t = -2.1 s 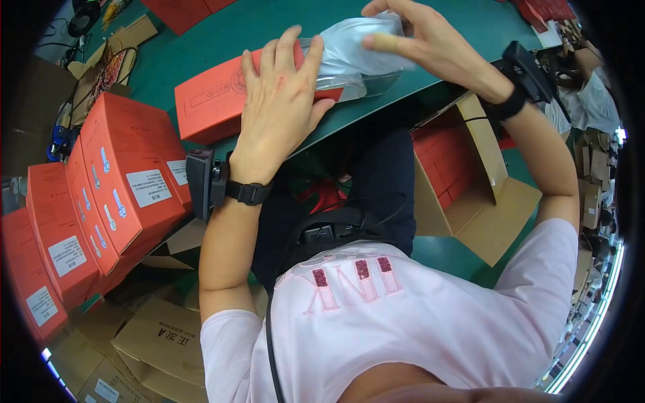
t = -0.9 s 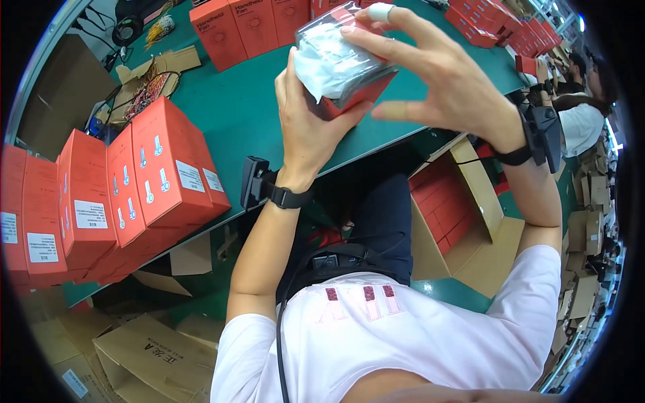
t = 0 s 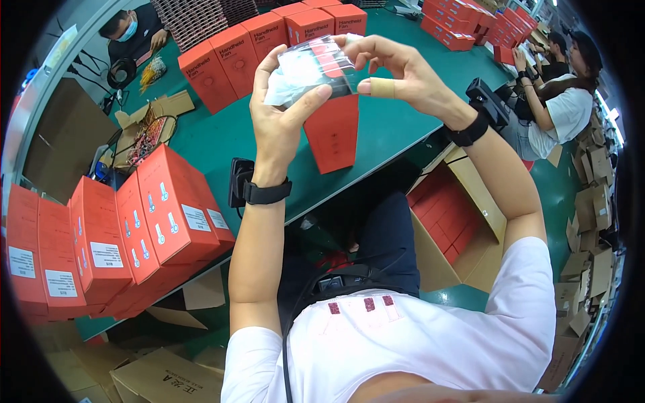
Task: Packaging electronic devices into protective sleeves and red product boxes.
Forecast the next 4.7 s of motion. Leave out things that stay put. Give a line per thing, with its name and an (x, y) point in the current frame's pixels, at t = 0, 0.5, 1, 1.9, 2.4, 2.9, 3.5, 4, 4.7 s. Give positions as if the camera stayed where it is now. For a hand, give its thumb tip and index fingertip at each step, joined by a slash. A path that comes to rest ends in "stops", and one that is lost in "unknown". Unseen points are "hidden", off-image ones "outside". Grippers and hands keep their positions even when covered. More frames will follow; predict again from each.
red Handheld Fan box: (331, 126) (338, 118) (336, 133) (327, 147) (327, 142) (297, 50) (264, 67) stops
handheld fan in white sleeve: (297, 79) (314, 77) (313, 114) hidden hidden hidden hidden hidden hidden
left hand: (328, 88)/(282, 47) (328, 88)/(291, 36) (323, 101)/(315, 85) (352, 151)/(305, 98) (339, 153)/(326, 117) (306, 284)/(305, 261) (281, 300)/(276, 284) unknown
right hand: (361, 93)/(339, 50) (378, 94)/(378, 51) (348, 116)/(354, 79) (344, 135)/(325, 115) (344, 158)/(325, 120) (299, 43)/(275, 16) (214, 253)/(155, 246) unknown

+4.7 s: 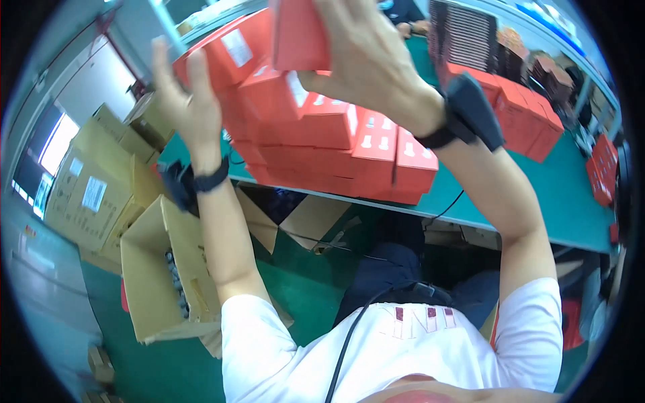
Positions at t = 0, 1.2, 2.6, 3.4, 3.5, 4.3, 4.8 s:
red Handheld Fan box: (300, 35) (506, 213) (489, 219) (491, 208) (494, 206) (511, 199) (505, 183)
handheld fan in white sleeve: hidden hidden hidden hidden hidden (512, 216) (509, 201)
left hand: (198, 52)/(166, 39) (492, 234)/(515, 206) (482, 254)/(513, 231) (470, 230)/(492, 194) (472, 229)/(493, 192) (489, 226)/(516, 188) (508, 210)/(518, 173)
right hand: (308, 55)/outside (504, 231)/(508, 211) (493, 248)/(491, 227) (494, 244)/(494, 225) (494, 239)/(496, 220) (522, 214)/(521, 209) (519, 196)/(519, 190)

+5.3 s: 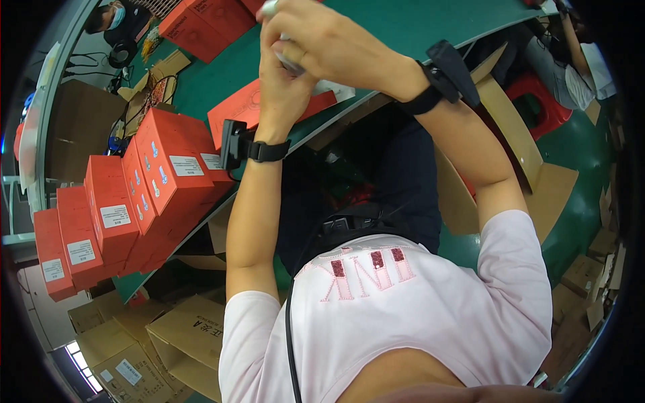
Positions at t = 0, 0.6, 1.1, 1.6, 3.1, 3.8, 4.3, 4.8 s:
handheld fan in white sleeve: (287, 52) (284, 70) (317, 70) (299, 81) (325, 50) (324, 60) (319, 55) (321, 68)
left hand: (326, 62)/(287, 18) (215, 49)/(245, 36) (276, 49)/(285, 36) (216, 58)/(254, 35) (343, 49)/(353, 42) (316, 51)/(335, 37) (325, 41)/(339, 32) (356, 94)/(363, 60)
right hand: (282, 52)/(272, 39) (376, 126)/(361, 111) (341, 110)/(336, 95) (354, 111)/(339, 115) (365, 107)/(376, 77) (384, 95)/(379, 73) (381, 67)/(357, 53) (372, 138)/(373, 77)

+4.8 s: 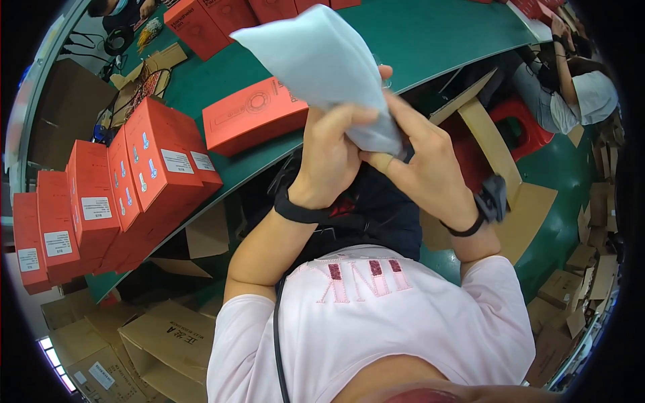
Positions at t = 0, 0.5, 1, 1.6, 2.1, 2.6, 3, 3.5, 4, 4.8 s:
red Handheld Fan box: (254, 115) (254, 115) (254, 115) (263, 107) (266, 105) (270, 105) (277, 85) (283, 58) (284, 69) (241, 40)
clear plastic tray: (363, 84) (363, 84) (363, 84) (363, 84) (363, 84) (350, 77) (348, 61) (292, 41) hidden hidden
handheld fan in white sleeve: (328, 76) (418, 222) (366, 65) (338, 75) (321, 91) (346, 81) (346, 62) (289, 42) hidden hidden
left hand: (361, 104)/(369, 73) (379, 220)/(393, 199) (337, 61)/(353, 24) (290, 132)/(269, 78) (295, 132)/(275, 78) (295, 131)/(275, 77) (315, 109)/(284, 53) (335, 57)/(229, 6) (331, 55)/(239, 28) (305, 198)/(273, 144)
right hand: (371, 149)/(380, 90) (381, 180)/(356, 172) (365, 63)/(353, 48) (357, 75)/(350, 60) (336, 102)/(314, 74) (337, 134)/(315, 93) (372, 106)/(372, 50) (344, 43)/outside (297, 59)/(269, 22) (244, 34)/outside

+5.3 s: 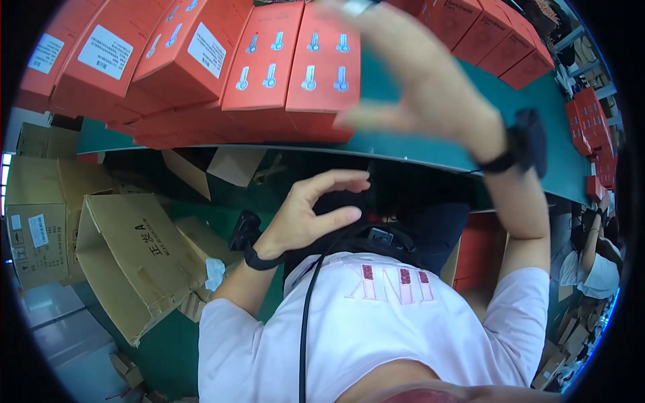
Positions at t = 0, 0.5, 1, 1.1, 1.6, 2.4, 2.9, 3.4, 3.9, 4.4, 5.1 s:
red Handheld Fan box: (324, 69) (449, 94) (454, 121) (457, 126) (460, 160) (478, 152) (475, 151) (443, 113) (454, 119) (483, 137) (483, 137)
clear plastic tray: hidden hidden hidden hidden hidden (520, 201) (525, 192) (522, 161) (532, 175) stops
handheld fan in white sleeve: hidden hidden hidden hidden hidden hidden (471, 158) (487, 136) (493, 136) (483, 69) (494, 129)
left hand: (356, 216)/(362, 174) (371, 238)/(377, 184) (455, 154)/(499, 129) (461, 163)/(498, 137) (465, 192)/(508, 175) (453, 181)/(497, 130) (454, 185)/(498, 140) (444, 145)/(473, 99) (479, 151)/(489, 97) (474, 33)/(467, 20) (493, 68)/(492, 71)
right hand: (350, 109)/(327, 12) (455, 146)/(507, 90) (499, 172)/(514, 152) (496, 171)/(502, 153) (483, 191)/(493, 157) (488, 212)/(489, 190) (482, 166)/(486, 143) (516, 137)/(515, 127) (504, 128)/(504, 123) (572, 149)/(567, 140) (486, 169)/(476, 159)

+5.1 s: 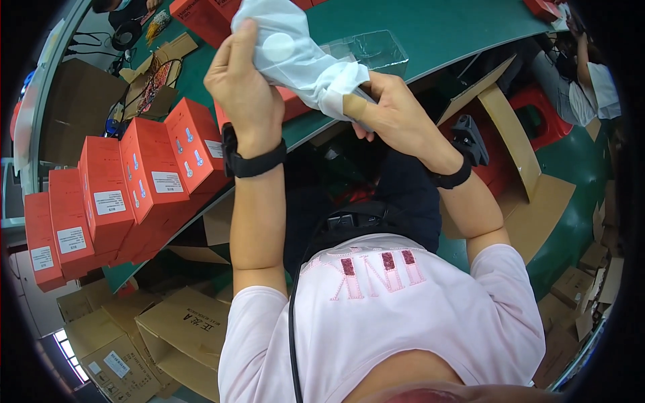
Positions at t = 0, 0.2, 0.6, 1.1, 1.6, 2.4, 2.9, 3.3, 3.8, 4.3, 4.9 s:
red Handheld Fan box: (272, 106) (272, 106) (272, 106) (272, 106) (272, 106) (272, 106) (272, 106) (272, 106) (268, 92) (265, 91) (297, 30)
clear plastic tray: (368, 55) (368, 55) (368, 55) (368, 55) (368, 55) (368, 55) (368, 55) (368, 55) (368, 55) (350, 66) outside
handheld fan in white sleeve: (300, 62) (295, 70) (309, 67) (320, 69) (325, 34) (290, 42) (331, 64) (405, 160) (360, 57) (347, 66) outside
left hand: (243, 24)/(255, 21) (194, 38)/(218, 22) (260, 44)/(281, 27) (260, 34)/(285, 24) (368, 76)/(349, 53) (269, 36)/(297, 19) (339, 94)/(341, 61) (332, 154)/(366, 124) (319, 104)/(299, 54) (319, 109)/(312, 51) (356, 64)/outside
right hand: (333, 100)/(329, 97) (349, 111)/(336, 115) (360, 107)/(341, 91) (365, 107)/(342, 93) (362, 92)/(372, 57) (405, 144)/(453, 67) (377, 99)/(355, 100) (421, 189)/(359, 126) (366, 56)/(336, 35) (328, 59)/(316, 39) (412, 30)/outside

